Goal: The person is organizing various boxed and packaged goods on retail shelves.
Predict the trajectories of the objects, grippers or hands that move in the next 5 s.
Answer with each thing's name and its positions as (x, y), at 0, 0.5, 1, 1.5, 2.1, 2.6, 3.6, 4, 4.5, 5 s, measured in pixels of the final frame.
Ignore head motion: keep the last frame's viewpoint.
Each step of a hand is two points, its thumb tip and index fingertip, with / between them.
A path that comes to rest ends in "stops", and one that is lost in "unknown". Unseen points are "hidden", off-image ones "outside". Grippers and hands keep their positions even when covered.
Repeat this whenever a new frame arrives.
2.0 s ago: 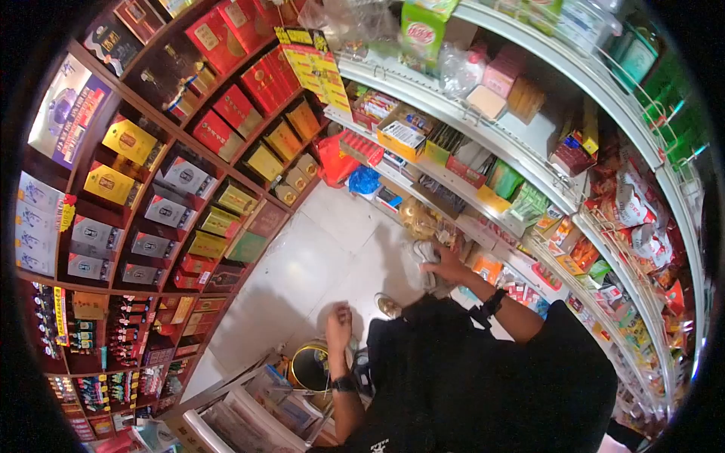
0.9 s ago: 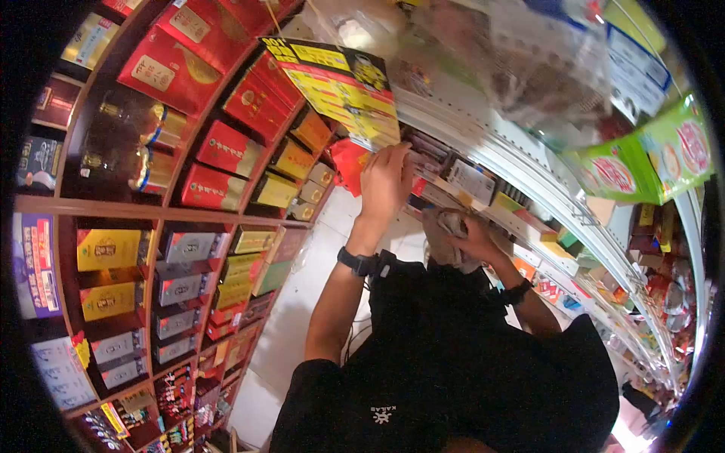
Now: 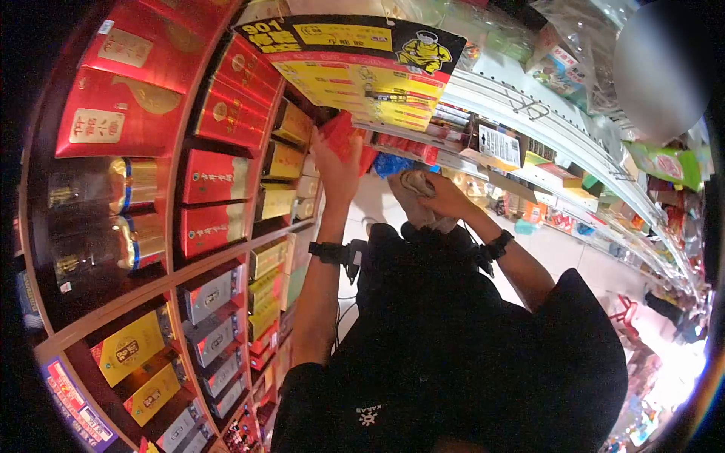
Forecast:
gray cleaning rag: (415, 198) (430, 206) (412, 214) (406, 218) (402, 205) (406, 202) (416, 209) (410, 207) stops
yellow glue display card: (360, 70) (360, 70) (380, 90) (448, 87) (428, 46) (392, 48) (240, 65) (231, 65) (223, 68) (230, 64)
left hand: (360, 134)/(317, 119) (340, 107)/(286, 98) (361, 140)/(357, 130) (422, 142)/(425, 134) (380, 76)/(378, 67) (315, 53)/(303, 44) (184, 91)/(178, 86) (179, 96)/(171, 92) (173, 105)/(163, 101) (187, 107)/(180, 101)
right hand: (419, 201)/(417, 174) (431, 208)/(430, 186) (416, 219)/(416, 194) (405, 223)/(409, 198) (401, 208)/(404, 184) (405, 206)/(406, 181) (413, 210)/(418, 188) (409, 210)/(412, 186) stops

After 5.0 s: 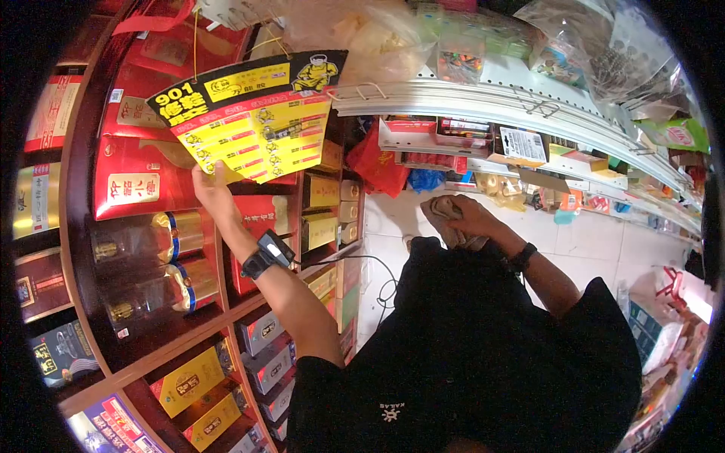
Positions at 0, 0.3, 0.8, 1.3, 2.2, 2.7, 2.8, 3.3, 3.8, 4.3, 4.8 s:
gray cleaning rag: (449, 221) (449, 220) (451, 221) (451, 225) (452, 228) (451, 221) (449, 219) (445, 211) (440, 201) (438, 234) (437, 227)
yellow glue display card: (252, 117) (253, 114) (256, 124) (261, 111) (279, 76) (282, 92) stops
small box of green battery packs: (408, 130) (408, 130) (408, 130) (408, 130) (408, 130) (408, 130) (408, 130) (408, 130) (408, 130) (415, 109) (408, 117)
left hand: (218, 161)/(210, 156) (222, 159)/(211, 153) (232, 181)/(212, 179) (235, 148)/(207, 148) (268, 107)/(244, 83) (281, 143)/(279, 130) (302, 153)/(306, 144) (391, 178)/(379, 154) (399, 136)/(392, 118) (402, 129)/(389, 121) (382, 143)/(375, 139)
right hand: (447, 225)/(443, 198) (448, 223)/(446, 198) (451, 225)/(447, 199) (449, 228)/(446, 203) (451, 231)/(449, 204) (452, 224)/(447, 198) (450, 222)/(445, 197) (444, 212)/(447, 192) (442, 199)/(446, 188) (440, 233)/(445, 226) (440, 229)/(444, 216)

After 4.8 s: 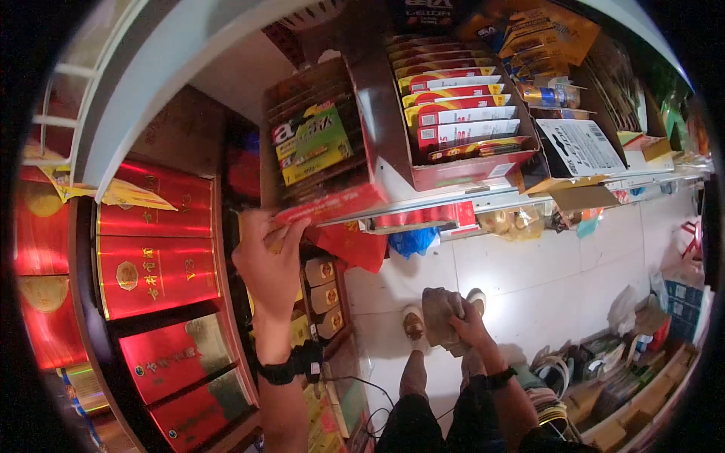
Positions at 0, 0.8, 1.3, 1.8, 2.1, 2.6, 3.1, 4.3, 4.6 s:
gray cleaning rag: (443, 317) (402, 300) (409, 323) (420, 392) (419, 362) (410, 322) (412, 316) (450, 310) (476, 277)
small box of green battery packs: (319, 145) (318, 194) (316, 258) (361, 350) (386, 330) (387, 298) (393, 291) (403, 295) (407, 296)
left hand: (299, 222)/(281, 219) (267, 267)/(281, 248) (286, 336)/(273, 293) (343, 382)/(333, 365) (370, 354)/(364, 342) (379, 312)/(377, 305) (385, 299)/(384, 296) (390, 275)/(382, 258) (416, 218)/(410, 185)
right hand: (448, 319)/(450, 296) (416, 285)/(393, 239) (390, 312)/(400, 267) (392, 381)/(411, 364) (403, 347)/(416, 347) (399, 311)/(402, 311) (406, 304)/(409, 304) (447, 293)/(451, 286) (482, 268)/(490, 234)

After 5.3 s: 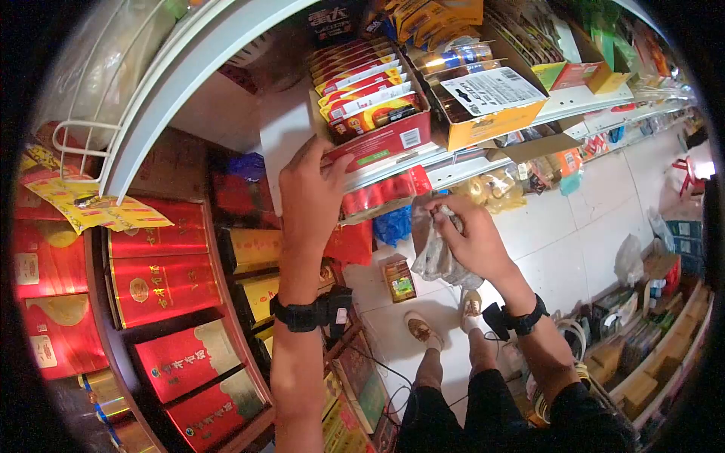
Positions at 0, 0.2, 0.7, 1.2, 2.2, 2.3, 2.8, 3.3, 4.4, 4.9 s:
gray cleaning rag: (437, 249) (442, 238) (455, 238) (474, 259) (476, 270) (471, 273) (470, 277) (449, 281) (432, 345) (473, 297)
long orange and black battery box: (331, 23) (331, 23) (331, 23) (331, 23) (336, 26) (336, 23) (304, 46) (266, 104) (371, 335) (442, 288)
left hand: (350, 157)/(335, 151) (344, 160)/(331, 152) (328, 51)/outside (281, 5)/(293, 15) (267, 32)/(273, 34) (297, 42)/(296, 37) (290, 84)/(258, 59) (253, 164)/(212, 144) (335, 359)/(327, 349) (421, 311)/(409, 298)
right hand: (443, 220)/(435, 207) (447, 209)/(442, 197) (451, 220)/(450, 208) (471, 252)/(467, 235) (476, 252)/(468, 240) (469, 263)/(461, 248) (472, 270)/(465, 258) (445, 261)/(441, 255) (421, 325)/(414, 311) (467, 283)/(467, 271)

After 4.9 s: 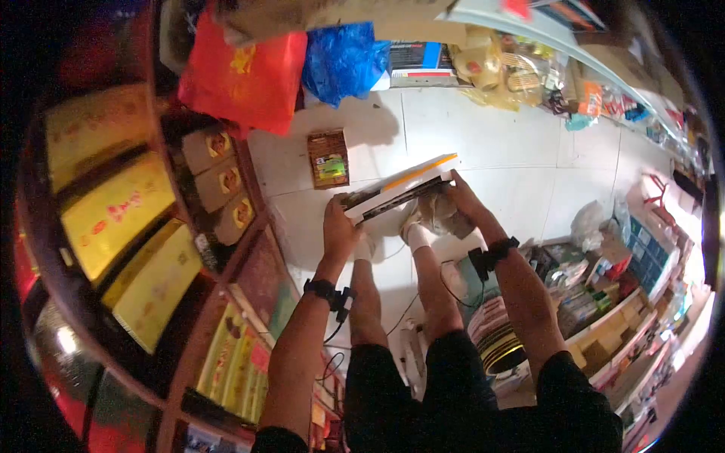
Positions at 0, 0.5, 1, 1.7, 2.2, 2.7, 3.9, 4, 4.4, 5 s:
gray cleaning rag: (444, 212) (412, 154) (411, 211) (430, 292) (462, 382) (467, 410) hidden hidden hidden hidden
long orange and black battery box: (400, 188) (381, 162) (369, 153) stops
left hand: (366, 222)/(349, 198) (385, 198)/(361, 192) (358, 233)/(359, 224) (400, 241)/(406, 234) (423, 294)/(425, 294) (403, 272)/(401, 274) (420, 273)/(421, 266) (443, 271)/(445, 255) unknown
right hand: (441, 191)/(441, 171) (402, 136)/(388, 124) (409, 192)/(410, 189) (448, 283)/(444, 281) (472, 385)/(474, 382) (478, 416)/(479, 416) (484, 298)/(485, 289) (506, 268)/(508, 253) unknown

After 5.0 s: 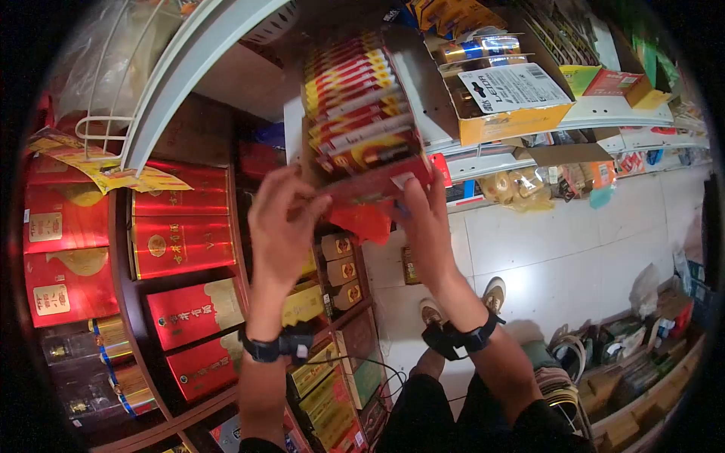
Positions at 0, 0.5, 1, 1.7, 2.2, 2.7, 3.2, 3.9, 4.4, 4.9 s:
red box of red and yellow battery packs: (362, 113) (382, 140) (408, 179) (447, 269) (470, 291) (481, 277) (464, 261) (469, 258) (469, 258) hidden
left hand: (319, 196)/(303, 192) (289, 191)/(328, 199) (305, 175)/(363, 162) (371, 240)/(387, 233) (430, 273)/(445, 271) (458, 288)/(466, 284) (454, 282)/(460, 279) (444, 290)/(443, 284) (485, 170)/(465, 132) (494, 160)/(488, 154)
right hand: (413, 180)/(414, 160) (428, 190)/(452, 171) (496, 234)/(492, 191) (524, 278)/(509, 230) (517, 264)/(501, 267) (486, 248)/(484, 245) (456, 238)/(457, 237) (499, 293)/(500, 284) (562, 160)/(564, 144) (565, 138)/(563, 140)

